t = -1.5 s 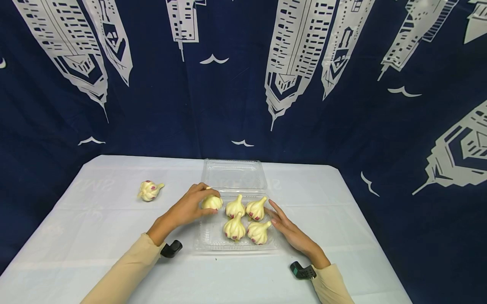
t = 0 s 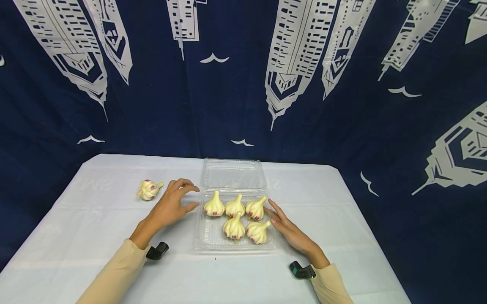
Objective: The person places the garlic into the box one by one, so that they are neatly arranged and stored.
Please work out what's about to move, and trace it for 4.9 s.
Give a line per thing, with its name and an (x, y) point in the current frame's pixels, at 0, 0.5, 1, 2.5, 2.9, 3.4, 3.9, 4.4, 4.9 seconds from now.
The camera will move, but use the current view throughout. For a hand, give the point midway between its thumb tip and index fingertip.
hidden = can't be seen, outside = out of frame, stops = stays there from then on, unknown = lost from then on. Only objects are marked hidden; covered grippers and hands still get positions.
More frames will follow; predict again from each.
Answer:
garlic bulb: (148, 190) (148, 190) (152, 188) (156, 192) (166, 193) (177, 199) (188, 208) (204, 222) (213, 228)
left hand: (204, 198) (175, 188) (166, 188) (171, 191) (180, 193) (193, 199) (203, 207) (219, 222) (224, 229)

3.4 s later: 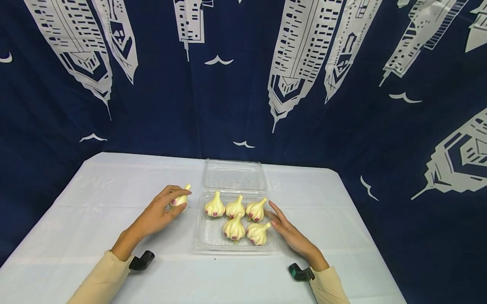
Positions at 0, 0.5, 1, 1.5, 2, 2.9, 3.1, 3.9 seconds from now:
garlic bulb: (180, 198) (190, 207) (206, 221) (214, 228) stops
clear plastic box's hinged lid: (234, 175) (234, 175) (234, 175) (234, 175) (234, 175) (235, 166) (237, 163) (235, 215)
left hand: (194, 199) (204, 207) (220, 222) (225, 230) (216, 210) (206, 175) (204, 171) (203, 216)

